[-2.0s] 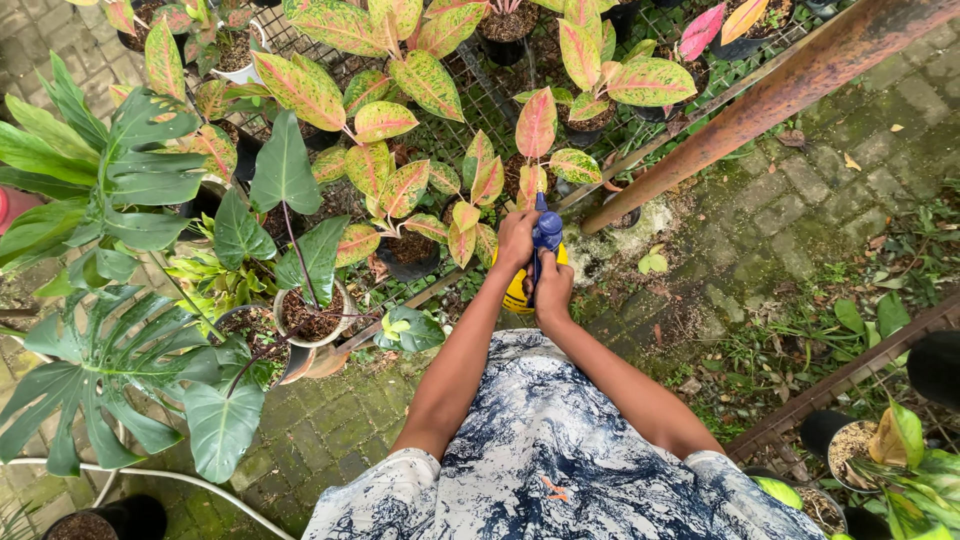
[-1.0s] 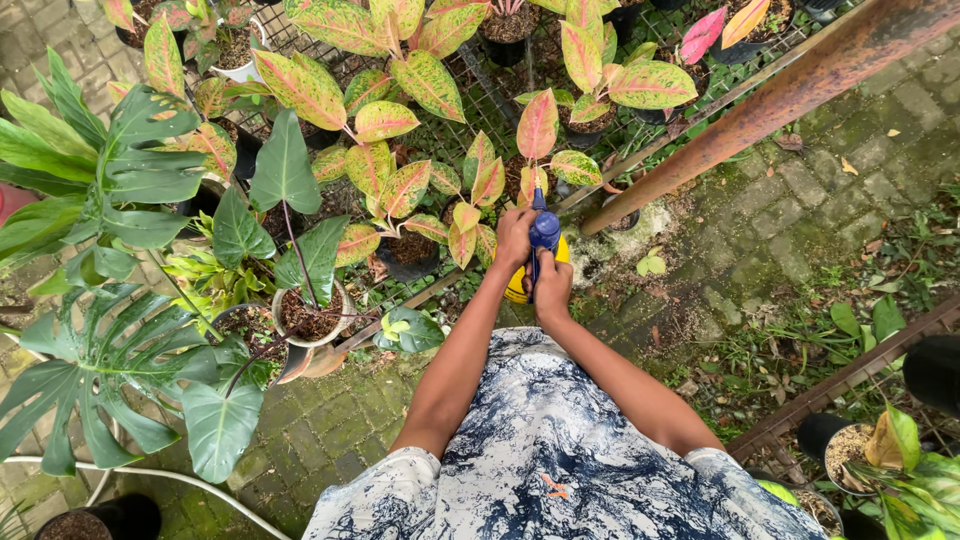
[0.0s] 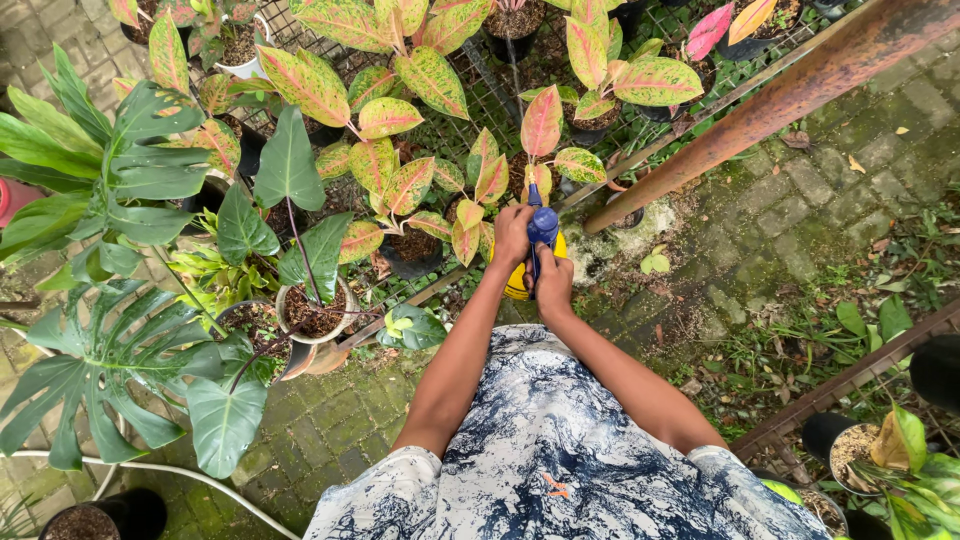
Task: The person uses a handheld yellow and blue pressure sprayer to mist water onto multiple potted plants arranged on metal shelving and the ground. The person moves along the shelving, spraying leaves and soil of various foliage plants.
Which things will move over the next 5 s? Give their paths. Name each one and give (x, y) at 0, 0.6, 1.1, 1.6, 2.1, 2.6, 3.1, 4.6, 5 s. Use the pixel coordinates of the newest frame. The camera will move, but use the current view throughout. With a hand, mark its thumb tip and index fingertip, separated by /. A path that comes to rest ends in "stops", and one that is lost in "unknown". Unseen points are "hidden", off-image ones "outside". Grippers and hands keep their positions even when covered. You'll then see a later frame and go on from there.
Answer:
yellow and blue pressure sprayer: (534, 246) (539, 247) (538, 249) (534, 249) (541, 248) (532, 250) (542, 249) (529, 256) (520, 262)
left hand: (531, 208)/(532, 217) (538, 209)/(542, 214) (536, 211)/(542, 213) (532, 212)/(537, 214) (539, 207)/(542, 213) (530, 208)/(534, 211) (541, 208)/(547, 214) (527, 216)/(532, 222) (512, 224)/(518, 231)
right hand: (542, 243)/(531, 269) (546, 245)/(534, 270) (545, 246)/(533, 270) (541, 246)/(530, 272) (549, 245)/(536, 269) (539, 245)/(530, 268) (549, 245)/(536, 269) (537, 251)/(525, 275) (527, 259)/(518, 282)

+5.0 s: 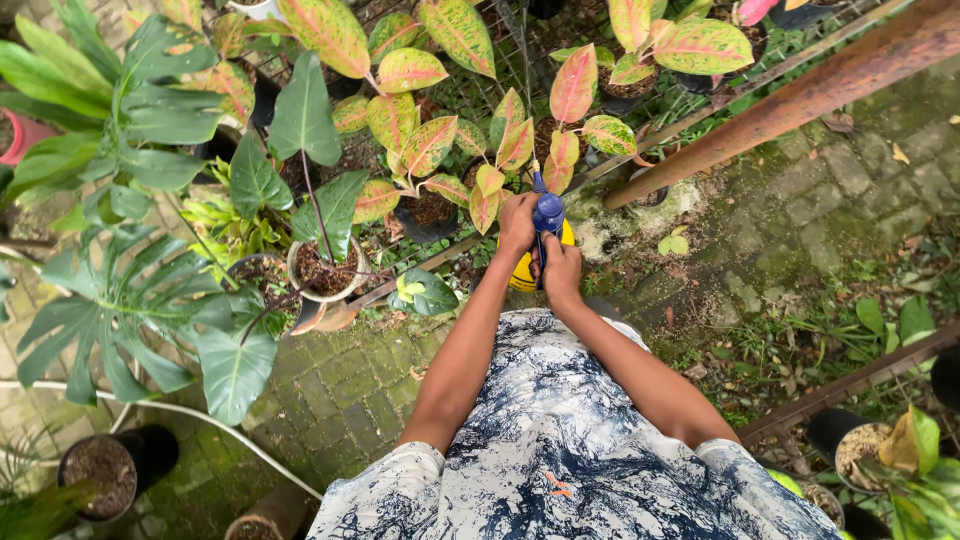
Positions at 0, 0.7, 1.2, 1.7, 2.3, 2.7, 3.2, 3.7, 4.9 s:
yellow and blue pressure sprayer: (540, 235) (533, 261) (524, 259) (517, 257) (519, 255) (515, 252) (515, 249) (517, 245) (517, 237)
left hand: (535, 195)/(539, 203) (512, 220)/(515, 225) (505, 218)/(511, 220) (500, 211)/(506, 216) (503, 210)/(510, 215) (500, 214)/(504, 210) (500, 210)/(506, 210) (501, 201)/(507, 208) (503, 198)/(508, 203)
right hand: (548, 232)/(537, 256) (535, 254)/(532, 280) (526, 251)/(522, 276) (519, 247)/(513, 271) (520, 246)/(514, 269) (516, 244)/(510, 268) (517, 240)/(511, 263) (518, 236)/(513, 260) (521, 233)/(516, 258)

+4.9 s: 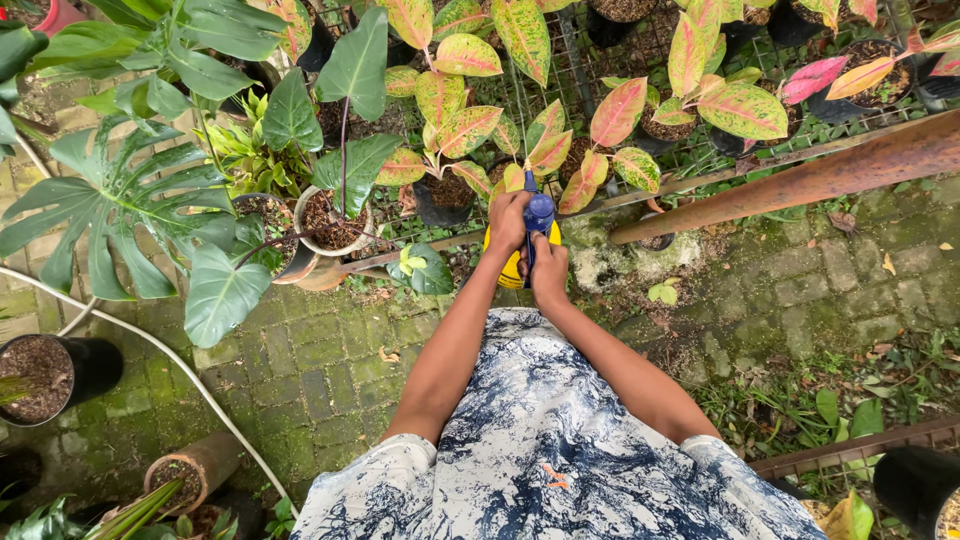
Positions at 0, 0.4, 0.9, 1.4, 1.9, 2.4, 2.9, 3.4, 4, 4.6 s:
yellow and blue pressure sprayer: (531, 235) (535, 238) (542, 232) (497, 270) (431, 275) (455, 304) (457, 296) (514, 305) (521, 332) (519, 331)
left hand: (527, 195)/(530, 202) (532, 195)/(534, 200) (572, 193)/(566, 196) (547, 203)/(536, 219) (503, 237)/(493, 249) (520, 283)/(508, 296) (524, 281)/(518, 288) (516, 260)/(507, 257) (530, 289)/(532, 302) (524, 281)/(523, 298)
right hand: (537, 232)/(525, 255) (542, 233)/(530, 256) (554, 232)/(539, 253) (515, 255)/(497, 271) (475, 284)/(458, 296) (488, 315)/(477, 307) (495, 307)/(487, 296) (522, 311)/(510, 330) (524, 335)/(512, 349) (523, 332)/(512, 346)

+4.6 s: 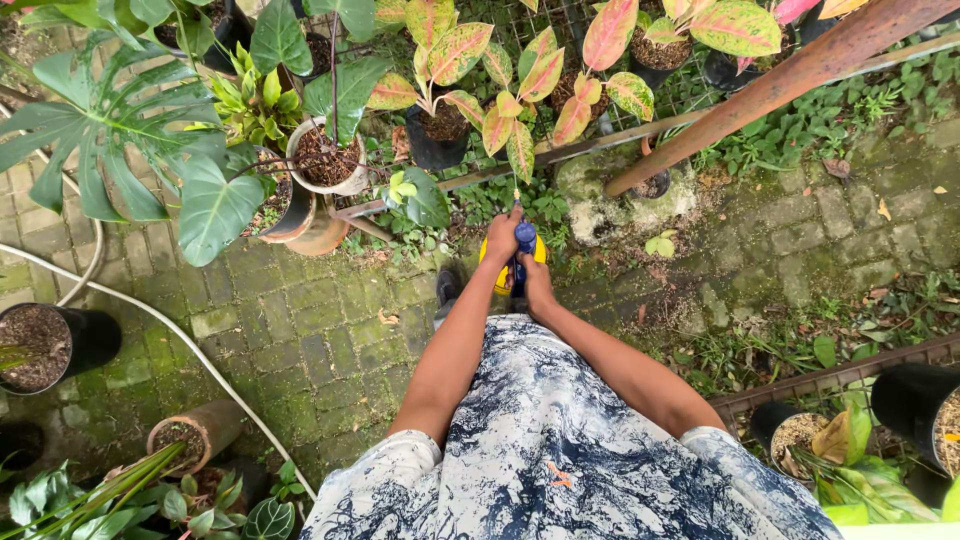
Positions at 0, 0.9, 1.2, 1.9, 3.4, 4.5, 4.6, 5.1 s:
right hand: (521, 252)/(511, 268) (528, 253)/(520, 264) (527, 252)/(520, 268) (529, 248)/(520, 263) (539, 247)/(529, 261) stops

